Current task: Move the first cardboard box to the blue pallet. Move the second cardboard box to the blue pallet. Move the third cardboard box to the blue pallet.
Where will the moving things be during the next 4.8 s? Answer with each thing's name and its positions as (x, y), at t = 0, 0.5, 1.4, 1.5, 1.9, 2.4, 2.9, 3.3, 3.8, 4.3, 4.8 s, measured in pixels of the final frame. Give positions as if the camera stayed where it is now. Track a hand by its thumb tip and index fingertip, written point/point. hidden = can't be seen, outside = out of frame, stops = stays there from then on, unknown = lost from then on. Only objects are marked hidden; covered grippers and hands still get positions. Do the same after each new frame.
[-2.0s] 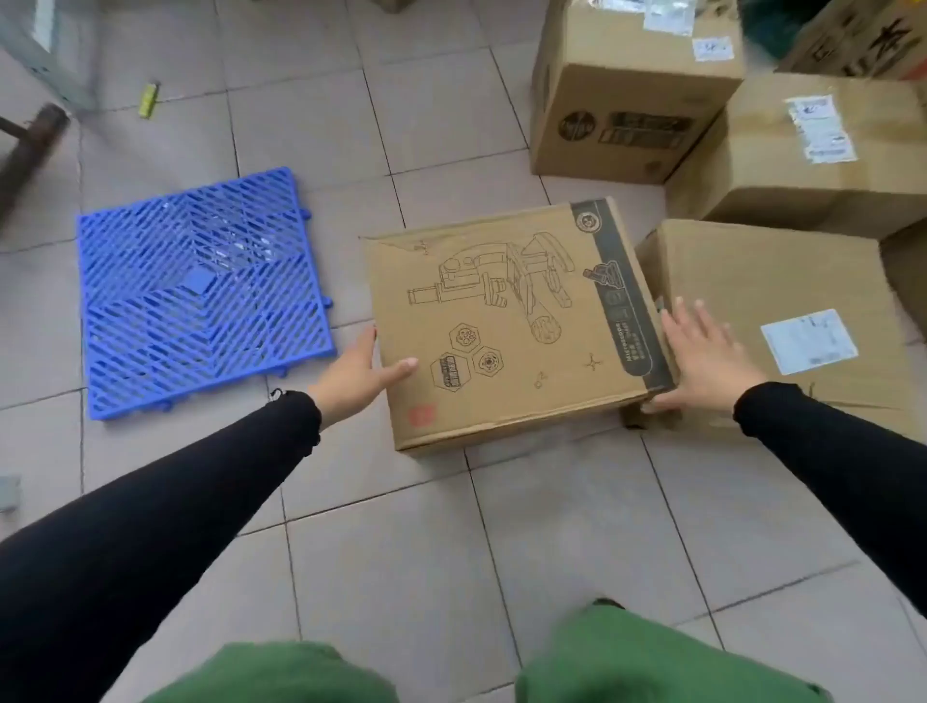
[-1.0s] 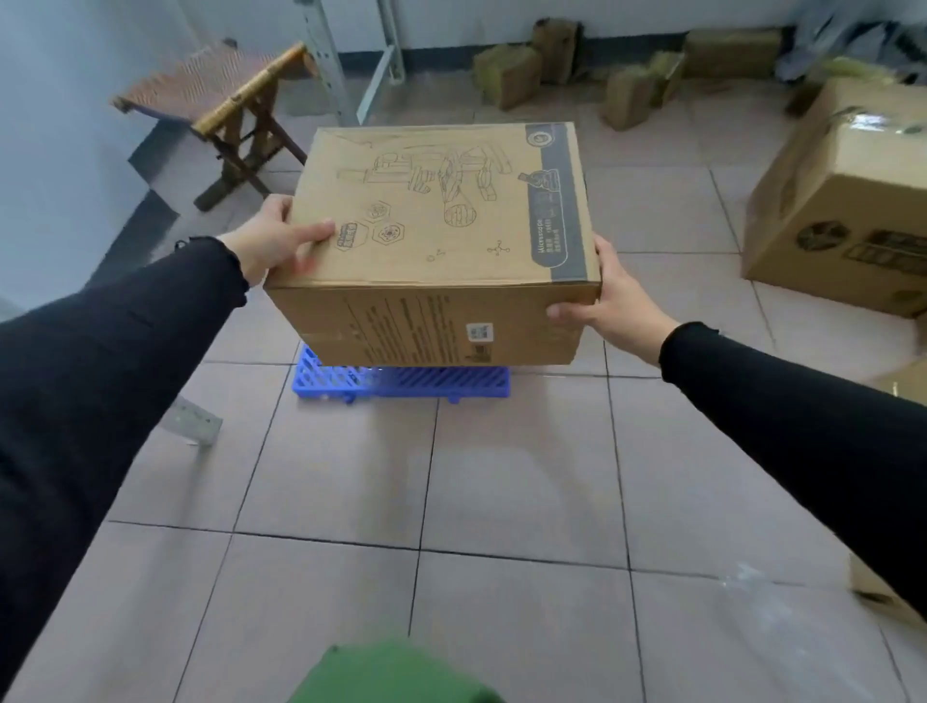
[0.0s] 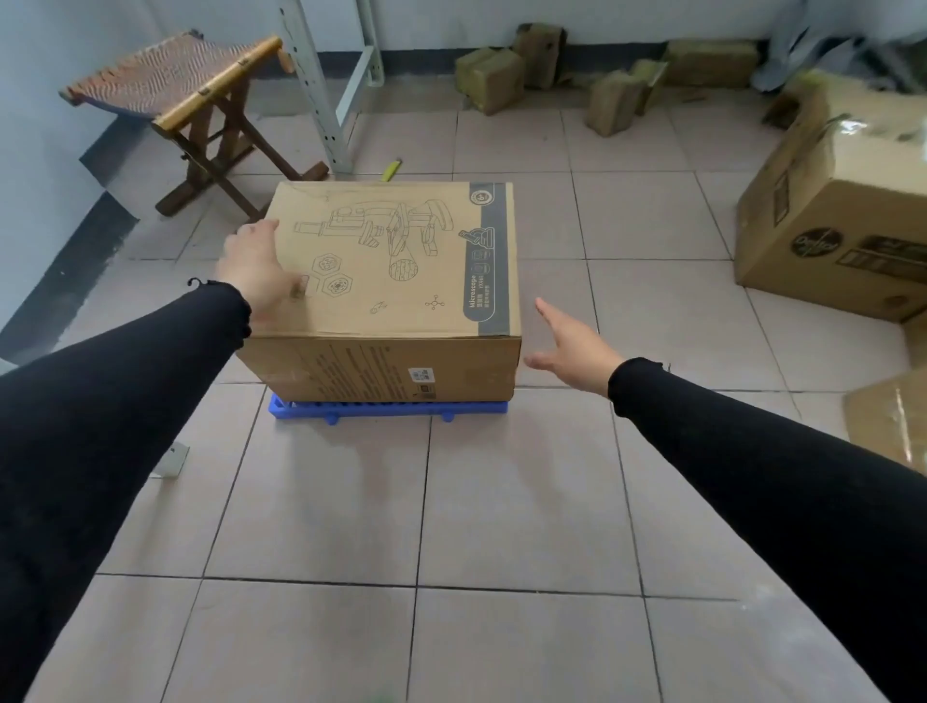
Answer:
worn flat cardboard box with shipping label: (891, 417) (891, 417) outside outside outside (703, 156) (361, 196) (358, 200) (306, 278) stops
left hand: (302, 280)/(276, 227) (738, 323)/(739, 265) outside outside (907, 402)/(838, 326) (486, 114)/(440, 96) (230, 163)/(201, 144) (241, 181)/(201, 149) (606, 168)/(601, 108) outside outside
right hand: (524, 359)/(537, 299) outside outside outside outside (802, 290)/(875, 210) (477, 266)/(533, 209) (476, 274)/(526, 212) (812, 263)/(844, 183) outside outside

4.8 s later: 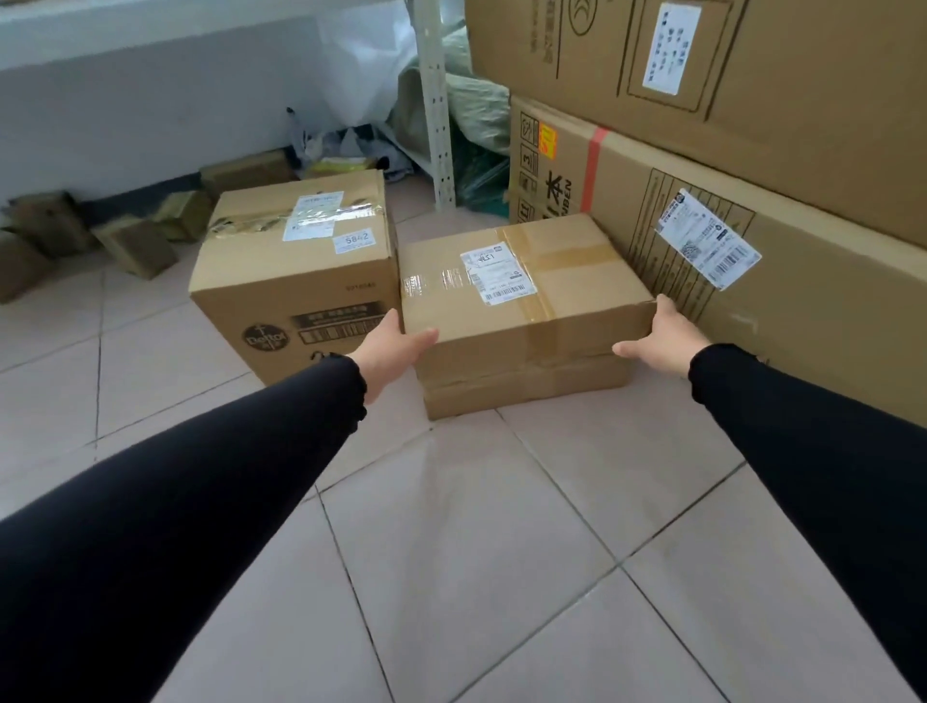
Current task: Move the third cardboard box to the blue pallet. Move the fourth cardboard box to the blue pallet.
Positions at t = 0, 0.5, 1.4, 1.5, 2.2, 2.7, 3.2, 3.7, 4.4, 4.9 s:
plain cardboard box with brown tape: (521, 312) (558, 365) outside outside outside outside outside outside stops
left hand: (441, 328)/(394, 315) (462, 394)/(433, 374) unknown
right hand: (615, 343)/(667, 294) (659, 394)/(720, 355) unknown

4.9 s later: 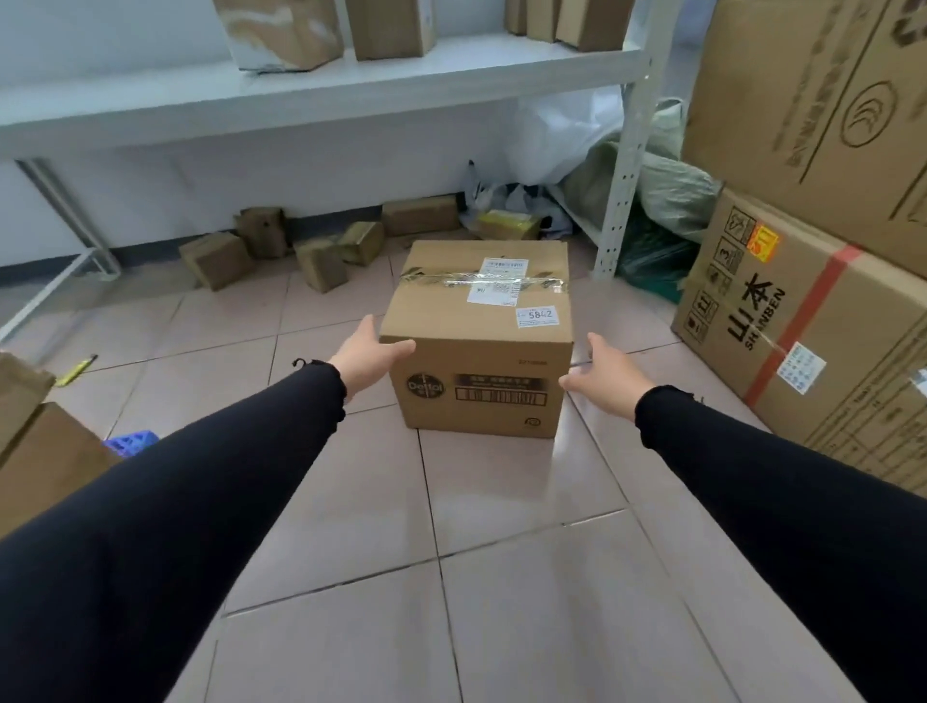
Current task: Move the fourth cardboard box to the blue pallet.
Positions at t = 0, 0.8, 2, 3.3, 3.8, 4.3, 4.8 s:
worn flat cardboard box with shipping label: (17, 394) (17, 394) (17, 394) (17, 394) (17, 394) (17, 394) outside
Dettol cardboard box: (482, 341) (402, 329) hidden outside stops
left hand: (412, 343)/(373, 319) (252, 305)/(258, 322) unknown
right hand: (561, 379)/(588, 341) (458, 340)/(493, 310) unknown

